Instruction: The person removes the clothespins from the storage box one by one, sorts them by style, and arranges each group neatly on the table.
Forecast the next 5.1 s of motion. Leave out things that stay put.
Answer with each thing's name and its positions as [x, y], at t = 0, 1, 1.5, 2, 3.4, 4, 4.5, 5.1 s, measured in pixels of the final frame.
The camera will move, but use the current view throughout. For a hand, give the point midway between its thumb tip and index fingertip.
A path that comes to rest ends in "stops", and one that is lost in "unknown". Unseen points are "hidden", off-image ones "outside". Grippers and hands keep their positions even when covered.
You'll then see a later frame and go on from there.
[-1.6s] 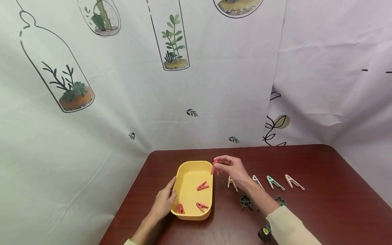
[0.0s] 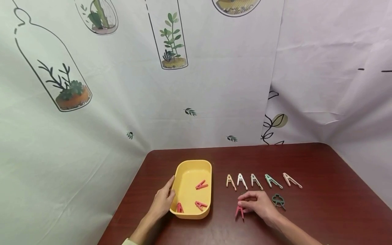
red clothespin: [239, 212] [243, 225] [242, 224] [242, 224] [242, 224] [242, 224] hidden hidden
right hand: [236, 204] [240, 218] [239, 209] [238, 192] [213, 178] [196, 177] [185, 175] [177, 195]

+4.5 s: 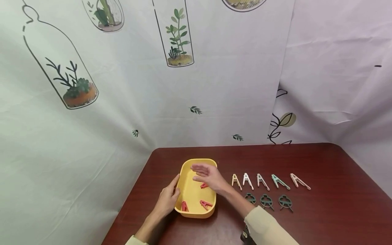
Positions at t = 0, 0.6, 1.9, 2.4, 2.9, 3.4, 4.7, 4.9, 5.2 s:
red clothespin: [184, 206] [184, 206] [184, 204] [186, 202] [186, 196] [185, 189] [191, 176] [195, 175] [204, 177]
right hand: [190, 174] [182, 193] [181, 207] [181, 207] [180, 199] [180, 188] [188, 172] [192, 171] [201, 172]

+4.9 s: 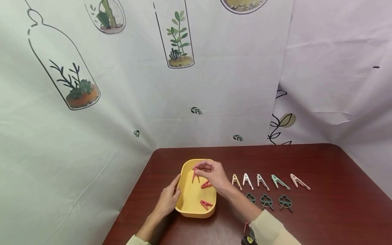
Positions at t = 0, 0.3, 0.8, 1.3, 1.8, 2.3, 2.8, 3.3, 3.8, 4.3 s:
red clothespin: [195, 175] [204, 177] [228, 191] [253, 208] [263, 216] [262, 218] [263, 224] [263, 225] [262, 221] [262, 221]
right hand: [192, 171] [201, 172] [225, 187] [249, 203] [258, 212] [258, 213] [260, 219] [260, 219] [258, 200] [243, 180]

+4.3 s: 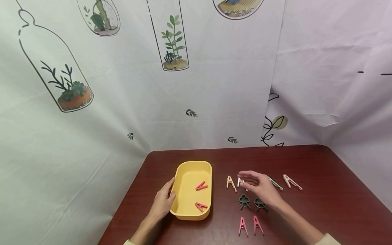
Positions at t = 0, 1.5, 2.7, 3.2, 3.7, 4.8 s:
red clothespin: [202, 186] [202, 186] [200, 188] [190, 197] [187, 196] [187, 196]
red clothespin: [201, 206] [201, 206] [201, 206] [201, 206] [199, 207] [188, 205]
right hand: [238, 181] [195, 182] [196, 179] [186, 188] [188, 192] [188, 191]

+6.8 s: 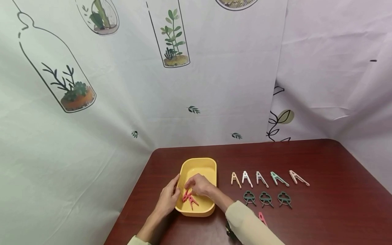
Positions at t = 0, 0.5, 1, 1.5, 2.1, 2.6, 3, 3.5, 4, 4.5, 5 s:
red clothespin: [187, 195] [187, 190] [188, 176] [189, 168] [205, 157] [227, 163] [245, 179] [268, 202] [273, 217] [275, 219] [275, 220]
right hand: [187, 194] [188, 188] [189, 177] [190, 170] [205, 160] [227, 166] [246, 183] [268, 207] [274, 221] [274, 226] [273, 226]

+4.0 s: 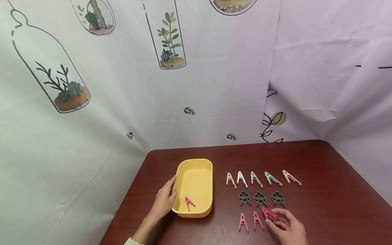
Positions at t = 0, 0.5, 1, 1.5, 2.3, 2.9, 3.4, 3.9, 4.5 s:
right hand: [268, 220] [269, 225] [268, 225] [269, 225] [263, 192] [244, 171] [217, 166] [192, 178] [184, 196]

